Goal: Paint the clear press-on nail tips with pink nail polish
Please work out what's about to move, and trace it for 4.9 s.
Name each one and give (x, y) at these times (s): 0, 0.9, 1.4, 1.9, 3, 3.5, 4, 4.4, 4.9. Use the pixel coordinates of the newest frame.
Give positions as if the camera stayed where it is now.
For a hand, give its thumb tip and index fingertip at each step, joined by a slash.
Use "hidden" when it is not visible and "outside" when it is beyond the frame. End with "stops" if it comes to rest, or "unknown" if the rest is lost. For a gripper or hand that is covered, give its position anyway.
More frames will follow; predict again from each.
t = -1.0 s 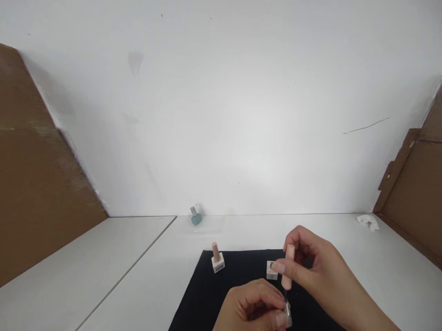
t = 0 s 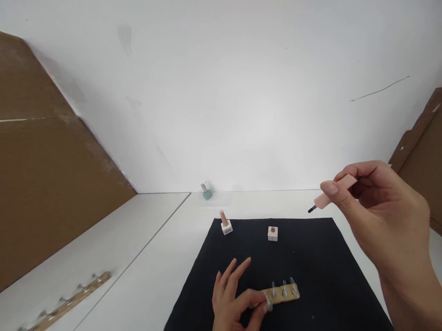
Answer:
pink nail polish brush cap: (334, 191) (347, 192) (348, 191) (344, 196) hidden hidden hidden hidden hidden
clear nail tip on metal stand: (268, 301) hidden hidden (266, 295) (266, 295) (264, 292) stops
right hand: (320, 176)/(335, 187) (340, 170)/(352, 179) (341, 171)/(353, 175) (338, 173)/(345, 178) outside/(269, 305) (287, 329)/(269, 301) (287, 328)/(269, 300) (286, 325)/(269, 301) (295, 327)/(278, 312)

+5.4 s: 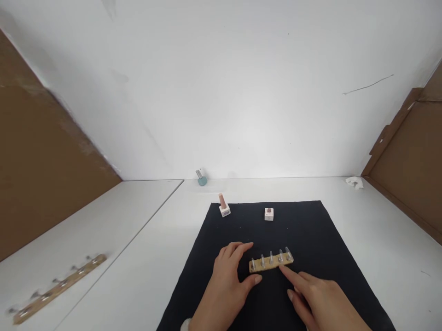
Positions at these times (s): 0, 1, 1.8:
left hand: (252, 272)/(256, 250) (274, 266)/(281, 257) unknown
right hand: (294, 290)/(276, 266) (296, 287)/(276, 257) (286, 199)/(286, 200)

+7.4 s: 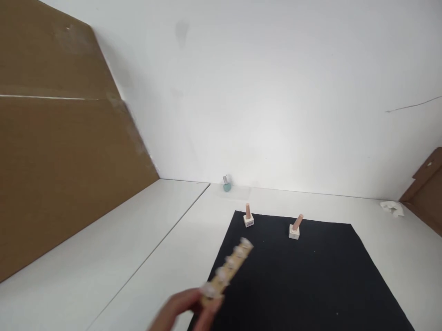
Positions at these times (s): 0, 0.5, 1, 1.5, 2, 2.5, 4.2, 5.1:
wooden nail tip holder: hidden hidden (309, 285) (304, 291) (304, 265) (294, 274) (282, 264) (283, 266)
clear nail tip on metal stand: hidden hidden (324, 305) (322, 299) (323, 257) (312, 267) (334, 278) (334, 278)
clear nail tip on metal stand: hidden hidden (317, 289) (313, 288) (312, 256) (303, 267) (291, 259) (294, 262)
clear nail tip on metal stand: hidden hidden (312, 277) (304, 279) (303, 257) (294, 268) (285, 262) (285, 262)
clear nail tip on metal stand: hidden hidden (308, 266) (298, 271) (295, 256) (286, 268) (276, 260) (276, 260)
clear nail tip on metal stand: hidden hidden (303, 257) (291, 263) (286, 255) (278, 270) (266, 261) (268, 259)

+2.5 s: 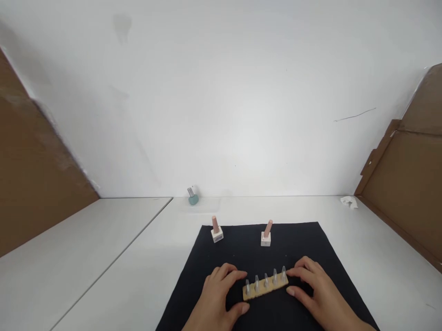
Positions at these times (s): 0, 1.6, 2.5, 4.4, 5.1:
wooden nail tip holder: (266, 287) (254, 278) (253, 281) (256, 284) (256, 284)
clear nail tip on metal stand: (284, 274) (310, 289) stops
clear nail tip on metal stand: (275, 276) (263, 270) (266, 273) (283, 273) (283, 273)
clear nail tip on metal stand: (266, 279) (256, 275) stops
clear nail tip on metal stand: (257, 282) (247, 276) stops
clear nail tip on metal stand: (248, 287) (236, 279) (237, 277) hidden (227, 290)
left hand: (235, 304)/(246, 287) (230, 286)/(240, 279) (232, 287)/(240, 286) unknown
right hand: (291, 286)/(284, 276) (297, 277)/(292, 255) (263, 272)/(261, 278) (268, 313)/(261, 299) (256, 302)/(246, 300)

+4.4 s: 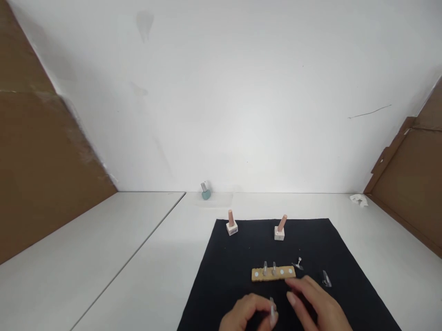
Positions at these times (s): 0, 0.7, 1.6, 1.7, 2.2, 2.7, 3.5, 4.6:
clear nail tip on metal stand: (298, 265) (298, 265) (298, 265) (298, 265) (298, 265) (299, 262) (312, 256) (315, 255)
clear nail tip on metal stand: (265, 268) (265, 268) (289, 281) (298, 283) (306, 288) (314, 292) stops
right hand: (291, 298)/(281, 287) (278, 289)/(267, 287) (292, 287)/(286, 286) (292, 287)/(286, 286) unknown

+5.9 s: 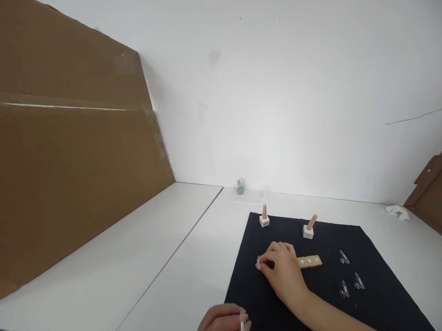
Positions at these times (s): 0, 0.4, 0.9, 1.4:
clear nail tip on metal stand: hidden hidden (333, 272) (349, 242)
right hand: (261, 263)/(257, 268) (268, 264)/(262, 260) (333, 280)/(327, 275) (346, 243)/(341, 242)

